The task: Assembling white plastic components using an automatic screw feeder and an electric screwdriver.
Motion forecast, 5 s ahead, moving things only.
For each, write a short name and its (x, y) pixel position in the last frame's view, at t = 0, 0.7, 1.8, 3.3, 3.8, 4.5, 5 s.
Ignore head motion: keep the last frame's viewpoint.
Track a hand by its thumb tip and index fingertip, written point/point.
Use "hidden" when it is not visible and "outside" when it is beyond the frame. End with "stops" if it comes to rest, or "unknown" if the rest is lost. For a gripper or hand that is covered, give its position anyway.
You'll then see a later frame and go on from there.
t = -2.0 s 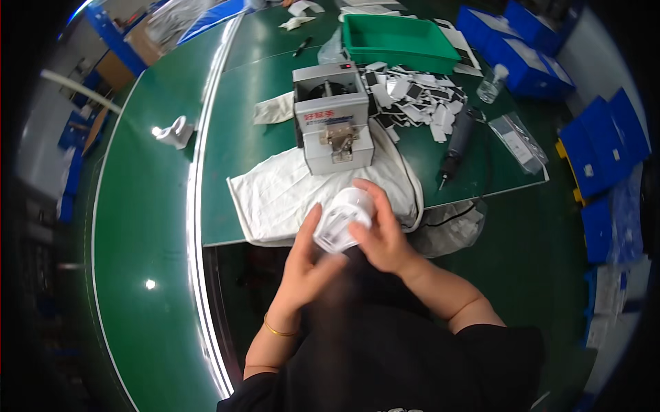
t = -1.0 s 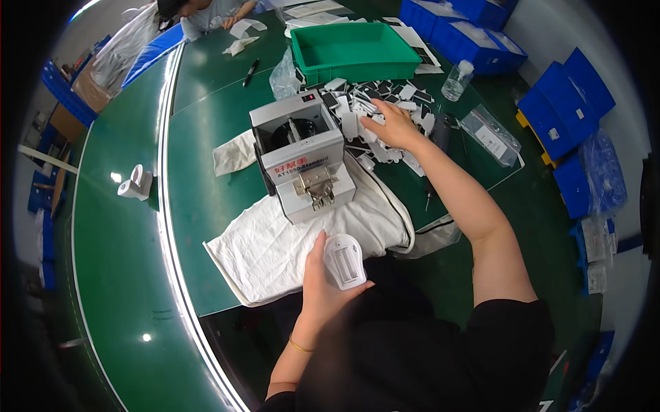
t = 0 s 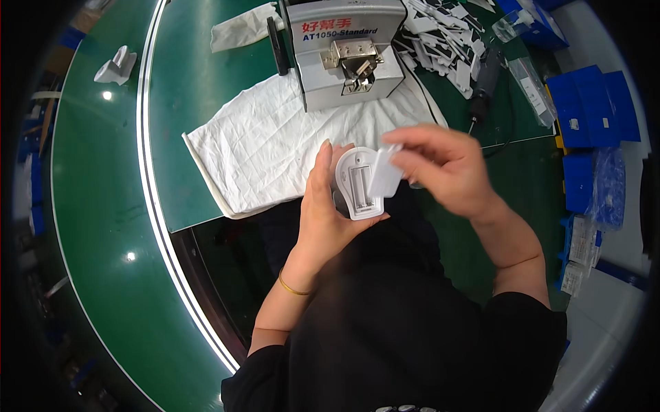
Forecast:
white plastic toy toilet: (359, 183) (356, 179) (386, 190) (364, 165) stops
white battery cover: (386, 171) (368, 186) (387, 209) (370, 179) (372, 177) stops
dark gray electric screwdriver: (486, 82) (486, 82) (486, 82) outside outside (499, 69) (468, 51)
left hand: (382, 214)/(324, 141) (383, 211)/(328, 136) (386, 211)/(335, 142) (384, 203)/(386, 167) (388, 199)/(383, 153) stops
right hand: (400, 159)/(387, 136) (375, 174)/(364, 157) (389, 192)/(377, 142) (378, 2)/outside outside (406, 90)/(430, 20) (382, 87)/(408, 29)

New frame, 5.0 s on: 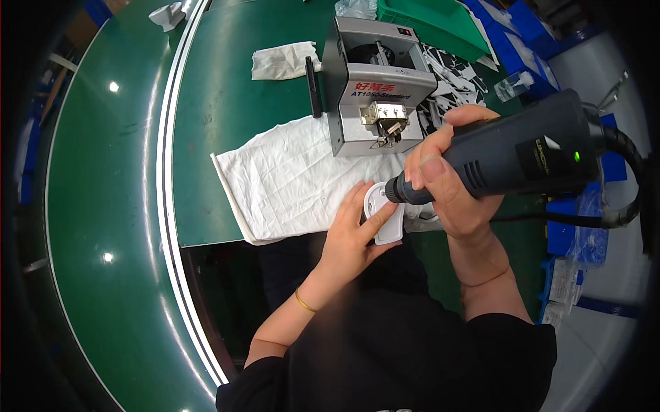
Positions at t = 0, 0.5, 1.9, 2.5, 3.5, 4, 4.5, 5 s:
white plastic toy toilet: (383, 211) (384, 213) (172, 155) (128, 121) stops
white plastic toy toilet: hidden hidden outside outside (325, 251) (398, 247) (390, 248) (389, 251)
white battery cover: hidden hidden hidden hidden hidden hidden (479, 124) (402, 255)
dark gray electric screwdriver: (495, 157) (490, 138) (483, 135) hidden (503, 142) stops
left hand: (393, 240)/(396, 202) (392, 241)/(395, 202) (179, 179)/(160, 167) (154, 228)/(128, 228) (272, 254)/(300, 230) (390, 267)/(373, 204) (395, 272)/(357, 202) (397, 276)/(364, 205)
right hand: (425, 160)/(450, 118) (413, 155)/(436, 109) (480, 117)/(486, 116) (470, 159)/(460, 137) (337, 299)/(337, 257) (430, 176)/(435, 158) (480, 133)/(482, 129) (413, 243)/(407, 228)

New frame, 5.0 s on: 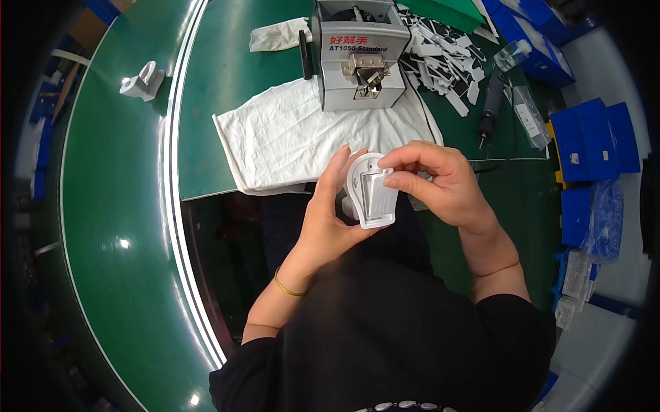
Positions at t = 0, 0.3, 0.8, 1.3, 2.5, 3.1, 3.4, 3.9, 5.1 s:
white plastic toy toilet: (369, 191) (369, 189) (377, 188) (385, 187) (363, 155) stops
white battery cover: (382, 194) (377, 198) (377, 205) (379, 187) (365, 169) (367, 171) stops
dark gray electric screwdriver: (492, 103) (492, 103) (492, 103) (492, 103) outside outside (445, 16) (422, 35) (424, 41)
left hand: (384, 225)/(342, 145) (386, 222)/(345, 147) (377, 208)/(333, 139) (395, 211)/(355, 134) (375, 191)/(373, 148) (378, 193)/(379, 153) stops
right hand: (393, 182)/(384, 165) (386, 189)/(380, 173) (380, 191)/(386, 129) (381, 173)/(385, 120) (432, 26)/outside outside (398, 46)/(407, 11) (377, 77)/(390, 37) (368, 83)/(380, 39)

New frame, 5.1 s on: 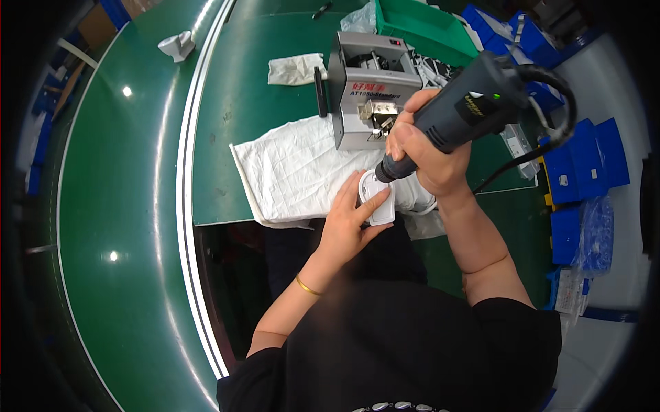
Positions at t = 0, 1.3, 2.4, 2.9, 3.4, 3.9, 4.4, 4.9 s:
white plastic toy toilet: (376, 197) (499, 229) (239, 195) (140, 140) (116, 37) stops
white battery cover: (379, 207) (346, 191) hidden hidden hidden hidden hidden hidden
dark gray electric screwdriver: (454, 115) (481, 129) (490, 131) stops
left hand: (385, 224)/(389, 190) (361, 209)/(333, 158) (231, 188)/(214, 172) (158, 154)/(146, 161) (227, 103)/(213, 93) (255, 106)/(250, 120) stops
right hand: (393, 135)/(405, 94) (477, 119)/(487, 120) (236, 199)/(225, 156) (239, 162)/(246, 150) (248, 146)/(253, 144) (245, 166)/(256, 163) stops

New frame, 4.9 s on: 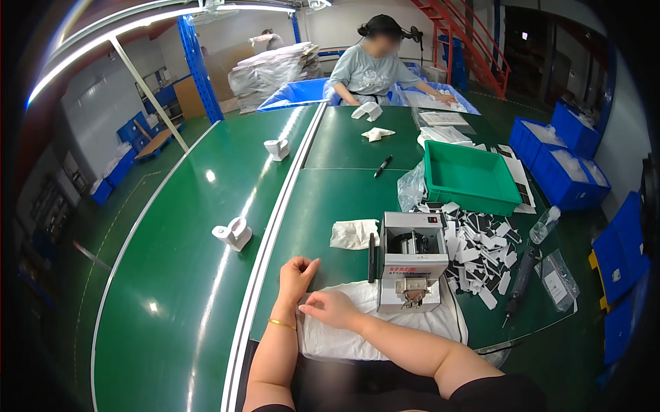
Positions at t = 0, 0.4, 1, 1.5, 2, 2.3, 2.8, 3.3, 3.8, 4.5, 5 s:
left hand: (318, 261)/(311, 267) (318, 261)/(311, 267) (321, 266)/(317, 264) (322, 266)/(317, 265) (322, 266)/(317, 265) (322, 266)/(317, 264) (321, 266)/(316, 264) (317, 268)/(313, 267) (311, 261)/(303, 264) (312, 262)/(303, 261) (304, 258)/(297, 261)
right hand: (302, 309)/(310, 309) (302, 309)/(310, 308) (305, 306)/(312, 306) (305, 306)/(312, 306) (305, 307)/(312, 306) (305, 307)/(312, 305) (306, 308)/(312, 305) (302, 309)/(309, 309) (289, 305)/(295, 304) stops

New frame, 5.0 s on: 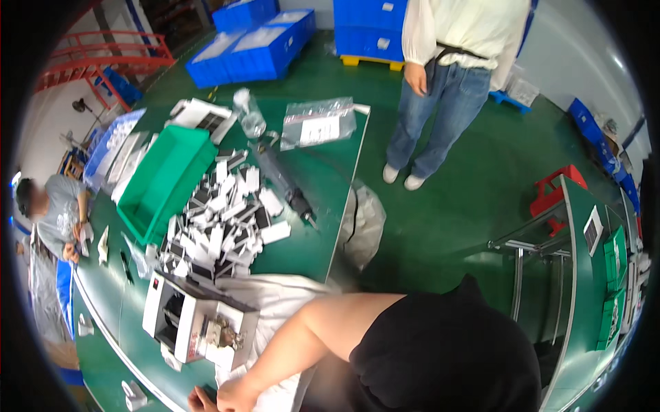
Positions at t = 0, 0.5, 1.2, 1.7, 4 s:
right hand: outside/(236, 411) outside outside/(240, 411) outside (272, 369)/(269, 360)

